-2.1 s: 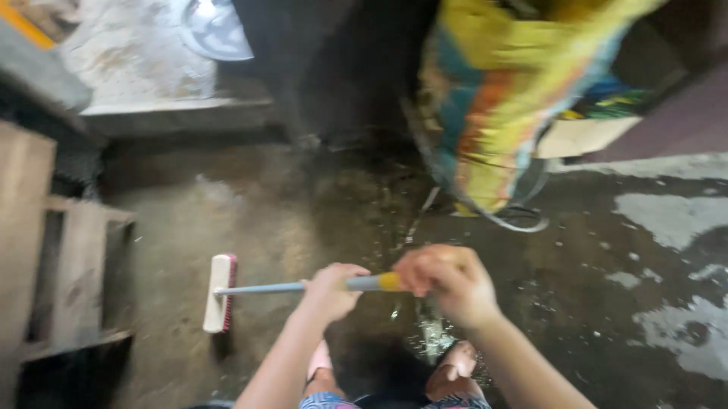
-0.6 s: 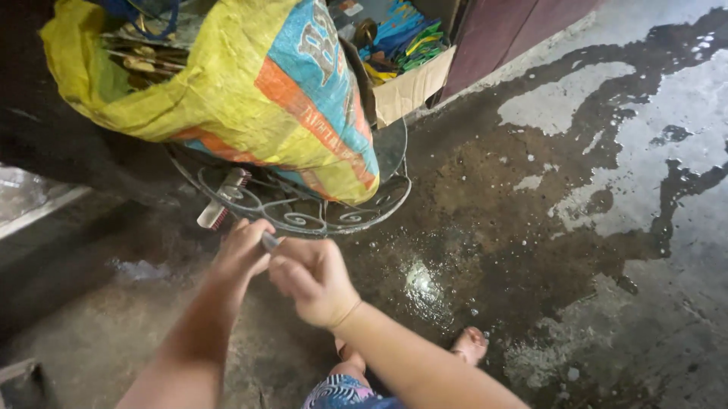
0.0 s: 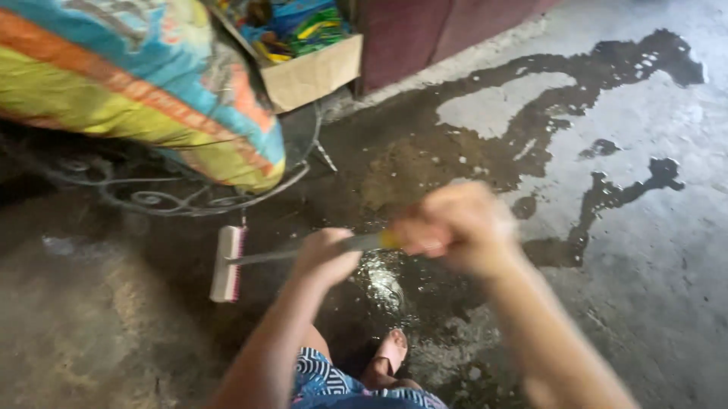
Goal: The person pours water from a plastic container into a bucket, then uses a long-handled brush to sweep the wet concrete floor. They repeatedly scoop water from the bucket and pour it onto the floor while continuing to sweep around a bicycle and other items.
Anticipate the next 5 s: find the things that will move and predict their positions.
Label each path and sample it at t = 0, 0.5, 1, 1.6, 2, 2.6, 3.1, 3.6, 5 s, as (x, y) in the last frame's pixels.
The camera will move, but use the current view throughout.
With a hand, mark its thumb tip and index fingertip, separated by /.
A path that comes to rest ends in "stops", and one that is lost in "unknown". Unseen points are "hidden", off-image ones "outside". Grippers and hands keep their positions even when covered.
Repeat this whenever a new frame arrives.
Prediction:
long-handled scrub brush with yellow grip: (293, 252) (461, 197) (524, 175) (635, 153) outside (608, 46) outside outside outside
left hand: (351, 251)/(355, 257) (477, 198)/(489, 195) (535, 185)/(544, 182) (581, 179)/(594, 160) outside (547, 105)/(556, 96) (674, 48)/(686, 41) (670, 10)/(653, 25) outside
right hand: (402, 218)/(435, 243) outside (718, 148)/(718, 144) outside outside outside outside outside outside

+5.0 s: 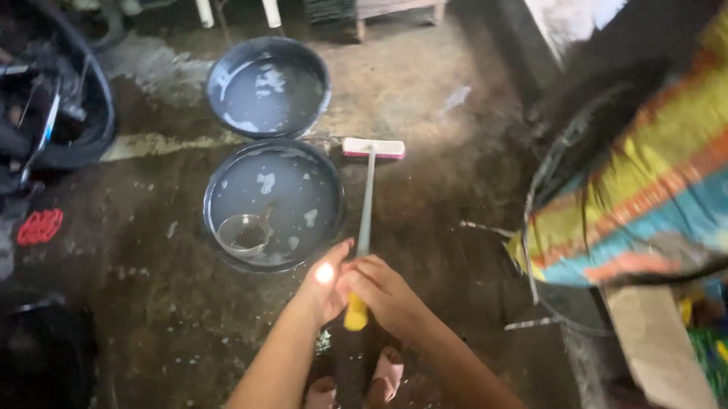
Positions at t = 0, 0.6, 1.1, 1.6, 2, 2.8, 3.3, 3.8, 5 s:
long-handled scrub brush with yellow grip: (365, 222) (275, 200) (168, 104) (196, 149) (223, 182) (248, 190) (223, 159) (183, 126) (223, 178)
clear plastic water dipper: (245, 233) (245, 233) (245, 233) (245, 233) (245, 233) (229, 214) (160, 176) (80, 86) (147, 167)
left hand: (346, 253)/(351, 243) (261, 246)/(260, 219) (118, 103)/(141, 110) (176, 170)/(191, 167) (208, 208)/(221, 204) (226, 236)/(238, 222) (202, 197)/(213, 185) (156, 148)/(161, 148) (196, 219)/(206, 205)
right hand: (354, 283)/(343, 284) (215, 165)/(219, 167) (169, 119)/(175, 125) (191, 170)/(195, 173) (240, 209)/(238, 199) (244, 200)/(255, 203) (192, 160)/(194, 162) (111, 79)/(114, 88) (179, 176)/(173, 170)

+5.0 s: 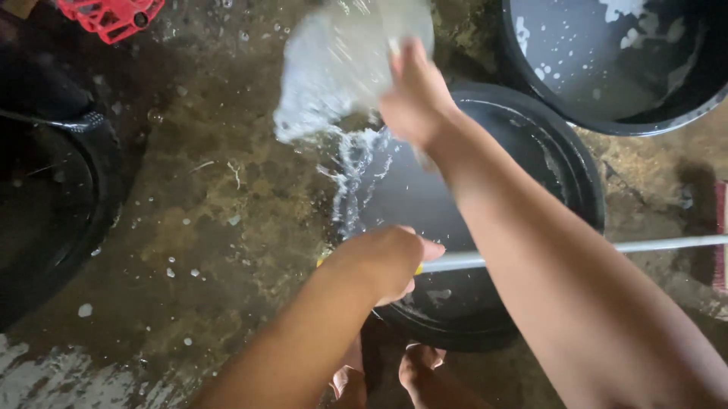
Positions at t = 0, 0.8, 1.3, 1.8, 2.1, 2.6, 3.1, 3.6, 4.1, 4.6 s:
long-handled scrub brush with yellow grip: (535, 253) (534, 250) (525, 292) (490, 277) (488, 282) (547, 346) outside hidden hidden hidden
clear plastic water dipper: (375, 51) (463, 190) (320, 182) (405, 111) (457, 179) (374, 263) (422, 196) (470, 208) stops
left hand: (395, 280)/(433, 257) (383, 284)/(420, 274) (370, 338)/(392, 316) (320, 308)/(339, 288) (324, 324)/(349, 300) outside/(372, 383) outside unknown
right hand: (413, 117)/(416, 95) (473, 221)/(475, 201) (364, 231)/(349, 207) (437, 190)/(447, 167) (474, 233)/(481, 232) (449, 291)/(445, 286) (541, 334)/(525, 322) unknown

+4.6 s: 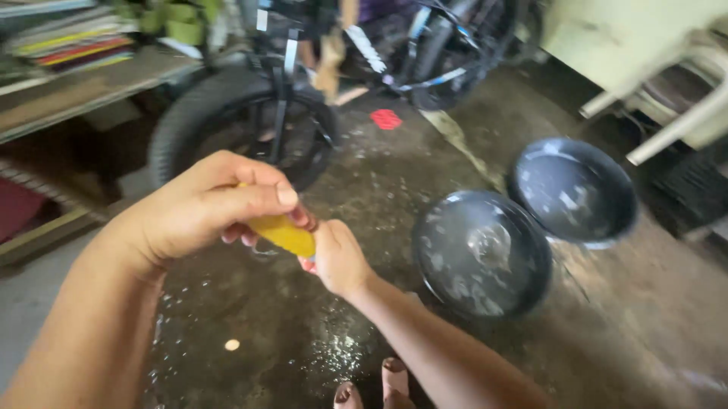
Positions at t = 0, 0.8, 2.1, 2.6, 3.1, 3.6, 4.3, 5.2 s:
long-handled scrub brush with yellow grip: (318, 252) (390, 167) (388, 117) (396, 67) (473, 30) (545, 8) (584, 2) outside
left hand: (289, 202)/(298, 227) (390, 228)/(394, 218) (346, 143)/(342, 143) (366, 82)/(362, 88) (450, 39)/(442, 46) (545, 5)/(528, 8) outside/(598, 1) outside
right hand: (311, 217)/(300, 256) (373, 208)/(379, 218) (348, 159)/(351, 152) (359, 76)/(359, 82) (437, 52)/(443, 53) (529, 21)/(530, 25) (569, 47)/(566, 52) (583, 45)/(586, 47)

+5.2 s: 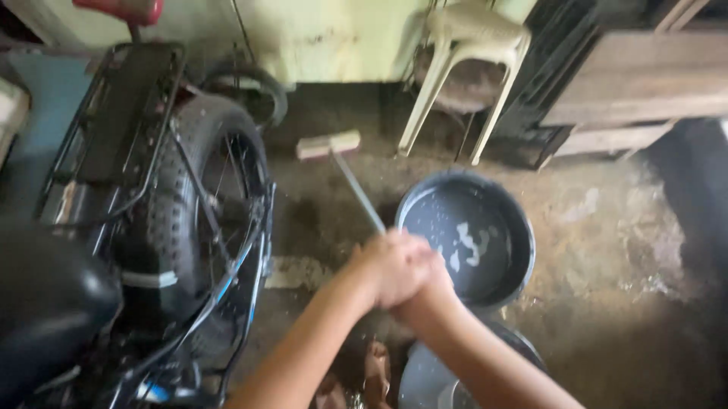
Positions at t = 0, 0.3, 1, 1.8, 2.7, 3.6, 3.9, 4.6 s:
long-handled scrub brush with yellow grip: (366, 204) (359, 164) (378, 195) (405, 189) (420, 291) outside outside outside
left hand: (431, 253)/(428, 248) (409, 192)/(401, 192) (461, 231)/(437, 235) (452, 239)/(444, 238) (442, 347)/(455, 317) outside outside outside
right hand: (429, 283)/(430, 271) (422, 260)/(422, 255) (430, 270)/(432, 275) (413, 247)/(417, 250) (443, 379)/(444, 372) outside outside outside

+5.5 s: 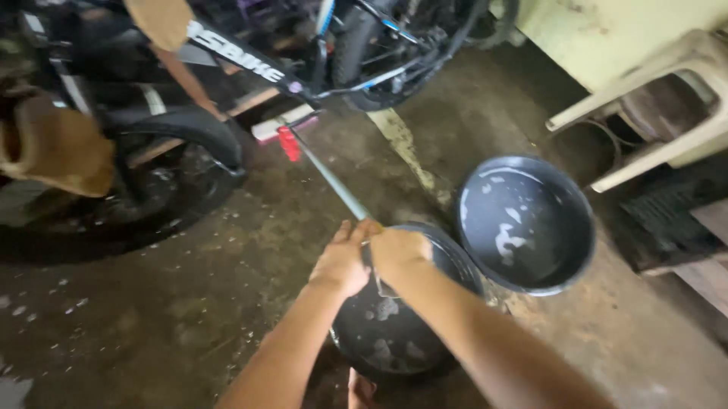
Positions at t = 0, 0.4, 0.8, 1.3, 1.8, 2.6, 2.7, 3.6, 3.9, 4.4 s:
long-handled scrub brush with yellow grip: (341, 191) (329, 246) (287, 269) (208, 273) (150, 313) (6, 381) outside outside outside outside
left hand: (366, 257)/(370, 222) (398, 287)/(405, 278) (359, 287)/(361, 279) (289, 259)/(300, 254) (244, 272)/(252, 269) (125, 350)/(123, 346) (108, 359)/(102, 358) outside outside outside
right hand: (387, 250)/(388, 247) (467, 320)/(410, 278) (419, 313)/(361, 287) (301, 281)/(305, 292) (229, 307)/(235, 319) (100, 393)/(82, 381) (92, 397)/(76, 384) outside outside outside

